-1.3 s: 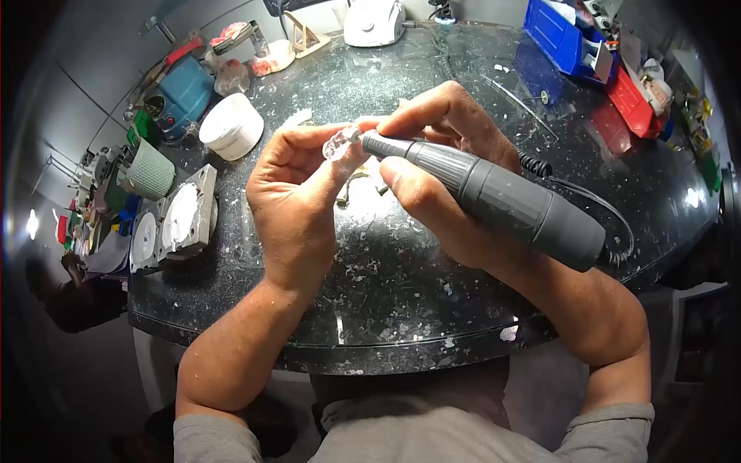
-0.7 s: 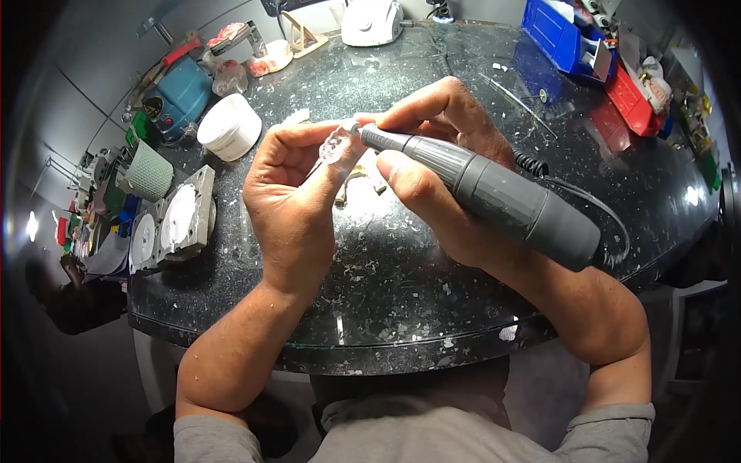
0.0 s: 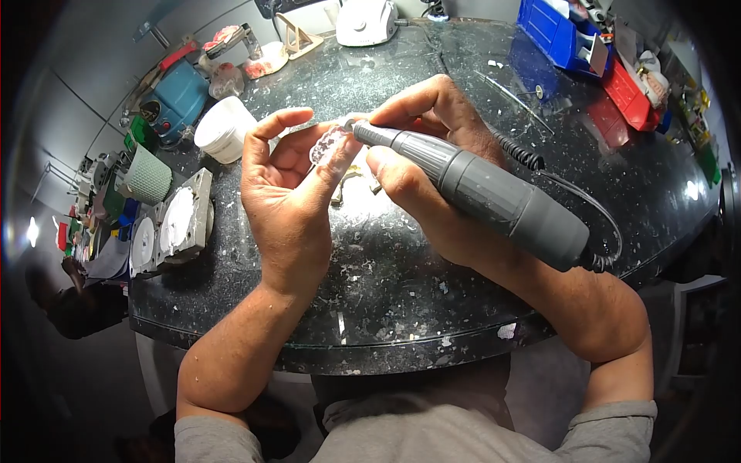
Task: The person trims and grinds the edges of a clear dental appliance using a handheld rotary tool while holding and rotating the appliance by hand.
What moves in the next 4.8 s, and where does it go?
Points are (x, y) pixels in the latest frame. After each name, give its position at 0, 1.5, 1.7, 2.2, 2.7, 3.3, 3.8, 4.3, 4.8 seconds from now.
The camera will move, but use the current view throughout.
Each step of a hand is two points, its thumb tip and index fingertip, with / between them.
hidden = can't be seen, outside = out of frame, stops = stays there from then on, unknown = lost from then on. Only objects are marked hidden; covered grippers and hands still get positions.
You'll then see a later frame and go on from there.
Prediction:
gray handheld rotary tool: (475, 183) (465, 193) (463, 194) (457, 200) (473, 194) (464, 193) (463, 196) (460, 194) (451, 200)
left hand: (346, 145)/(305, 111) (347, 147)/(315, 126) (344, 151)/(314, 121) (341, 150)/(314, 123) (340, 148)/(316, 119) (342, 147)/(318, 123) stops
right hand: (374, 167)/(383, 120) (363, 181)/(374, 128) (374, 178)/(365, 132) (355, 191)/(364, 135) (371, 181)/(375, 131) (369, 179)/(371, 135) (378, 181)/(364, 134) (370, 185)/(359, 138) (353, 193)/(353, 147)

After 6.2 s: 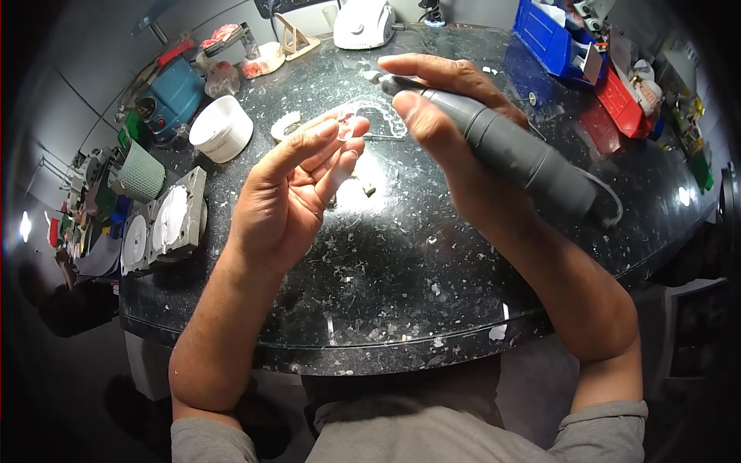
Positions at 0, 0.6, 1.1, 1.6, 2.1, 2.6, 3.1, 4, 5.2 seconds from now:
gray handheld rotary tool: (492, 137) (479, 158) (473, 158) (467, 167) (469, 164) (476, 164) (485, 164) (486, 158) (484, 158)
clear dental appliance: (368, 111) (352, 115) (351, 113) (352, 111) (350, 111) (349, 112) (351, 109) (356, 105) (356, 112)
left hand: (312, 132)/(339, 120) (315, 136)/(340, 113) (315, 136)/(342, 110) (314, 137)/(340, 109) (313, 134)/(337, 107) (311, 133)/(334, 104) (310, 135)/(333, 106) (317, 137)/(339, 103) (327, 138)/(344, 104)
right hand: (403, 109)/(400, 62) (397, 133)/(405, 103) (392, 134)/(399, 100) (390, 141)/(397, 106) (392, 141)/(397, 106) (396, 140)/(398, 104) (400, 144)/(400, 108) (402, 140)/(405, 105) (405, 134)/(408, 102)

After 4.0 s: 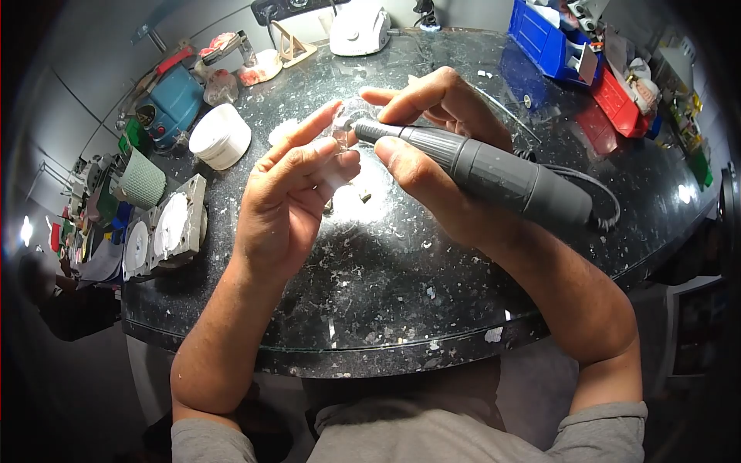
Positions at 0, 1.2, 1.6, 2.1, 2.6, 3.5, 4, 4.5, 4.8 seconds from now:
gray handheld rotary tool: (475, 163) (473, 163) (480, 165) (477, 157) (473, 161) (479, 163) (470, 164) (487, 149) (480, 144)
clear dental appliance: (348, 113) (349, 121) (349, 116) (346, 118) (345, 118) (348, 112) (344, 117) (359, 112) (349, 148)
left hand: (311, 146)/(332, 112) (321, 147)/(338, 113) (317, 147)/(337, 113) (309, 148)/(336, 115) (306, 146)/(334, 113) (312, 142)/(333, 109) (312, 149)/(334, 113) (309, 147)/(335, 114) (313, 145)/(343, 124)
right hand: (392, 148)/(394, 114) (395, 142)/(397, 110) (398, 138)/(402, 104) (389, 143)/(395, 113) (389, 140)/(395, 107) (395, 148)/(397, 116) (390, 148)/(390, 116) (398, 113)/(406, 71) (382, 128)/(379, 95)

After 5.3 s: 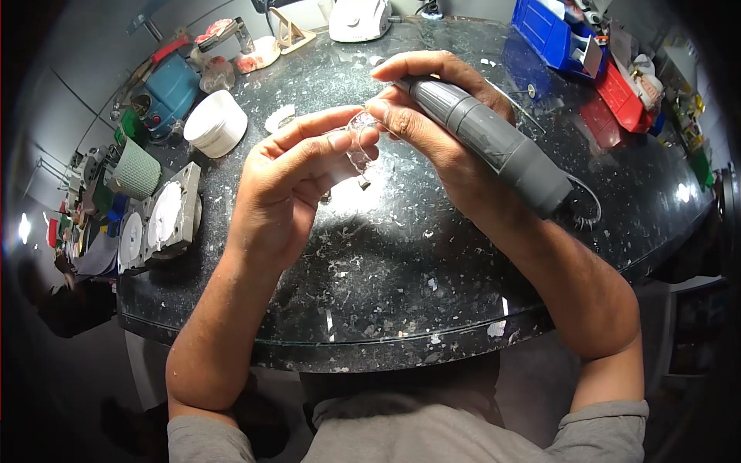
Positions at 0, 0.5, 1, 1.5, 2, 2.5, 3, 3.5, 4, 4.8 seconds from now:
clear dental appliance: (360, 133) (352, 114) (350, 111) (345, 112) (350, 116) stops
left hand: (332, 133)/(355, 114) (311, 122)/(330, 101) (324, 131)/(335, 97) (323, 127)/(332, 95) (322, 126)/(333, 101) (321, 124)/(331, 98) (324, 126)/(333, 100) (325, 126)/(333, 100) (324, 127)/(335, 102) (314, 128)/(333, 102)
right hand: (386, 108)/(382, 82) (396, 103)/(404, 73) (395, 109)/(392, 80) (388, 116)/(387, 85) (384, 117)/(387, 83) (389, 115)/(390, 83) (389, 114)/(388, 83) (391, 116)/(388, 89) (389, 116)/(387, 88) (382, 123)/(379, 91)

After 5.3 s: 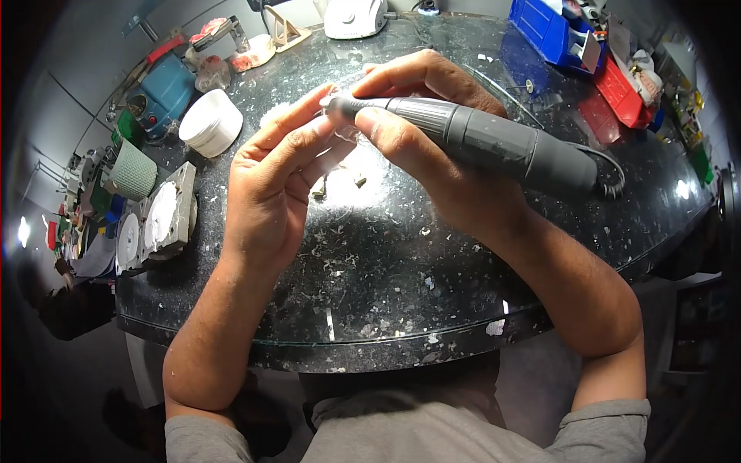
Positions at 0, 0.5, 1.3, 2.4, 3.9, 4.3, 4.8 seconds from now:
gray handheld rotary tool: (465, 132) (476, 139) (451, 150) (492, 105) (453, 159) (478, 123) (513, 82)
clear dental appliance: (338, 123) (328, 106) (360, 107) (340, 113) (360, 111) (319, 71) (336, 87)
left hand: (310, 127)/(323, 94) (326, 126)/(316, 81) (313, 125)/(321, 102) (321, 136)/(318, 119) (341, 136)/(331, 111) (300, 114)/(297, 96) (311, 123)/(302, 102)
right hand: (370, 122)/(367, 87) (384, 100)/(374, 49) (379, 115)/(367, 63) (389, 98)/(383, 92) (378, 120)/(359, 76) (384, 94)/(386, 59) (432, 54)/(409, 54)

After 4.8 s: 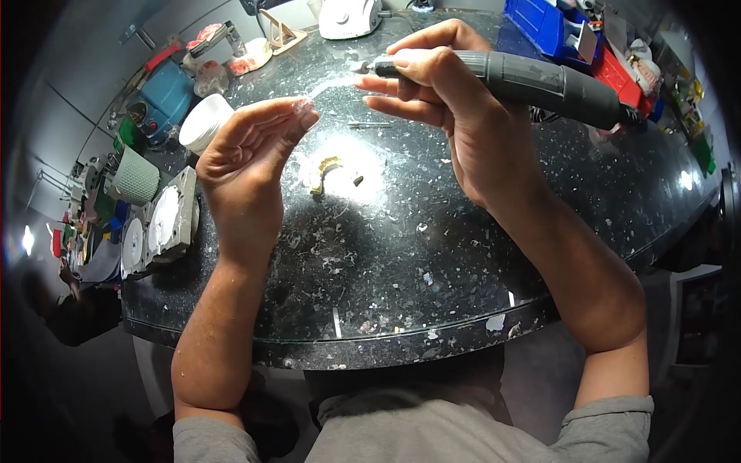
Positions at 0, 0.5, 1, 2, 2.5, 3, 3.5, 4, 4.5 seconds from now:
gray handheld rotary tool: (500, 74) (488, 78) (485, 74) (484, 80) (482, 79) (464, 86) (466, 88) (472, 94) (472, 92)
clear dental appliance: (328, 88) (325, 99) (325, 101) (322, 106) (326, 108) (319, 114) (324, 114) (333, 113) (336, 114)
left hand: (304, 124)/(294, 104) (295, 123)/(292, 100) (296, 122)/(294, 99) (299, 127)/(299, 107) (303, 128)/(304, 111) (302, 124)/(299, 106) (300, 125)/(302, 106) (312, 132)/(314, 111) (318, 135)/(322, 108)
right hand: (416, 50)/(396, 52) (383, 72)/(387, 73) (389, 64)/(387, 68) (381, 78)/(387, 76) (380, 73)/(384, 77) (372, 87)/(378, 85) (373, 90)/(376, 87) (365, 101)/(375, 93) (369, 96)/(377, 92)

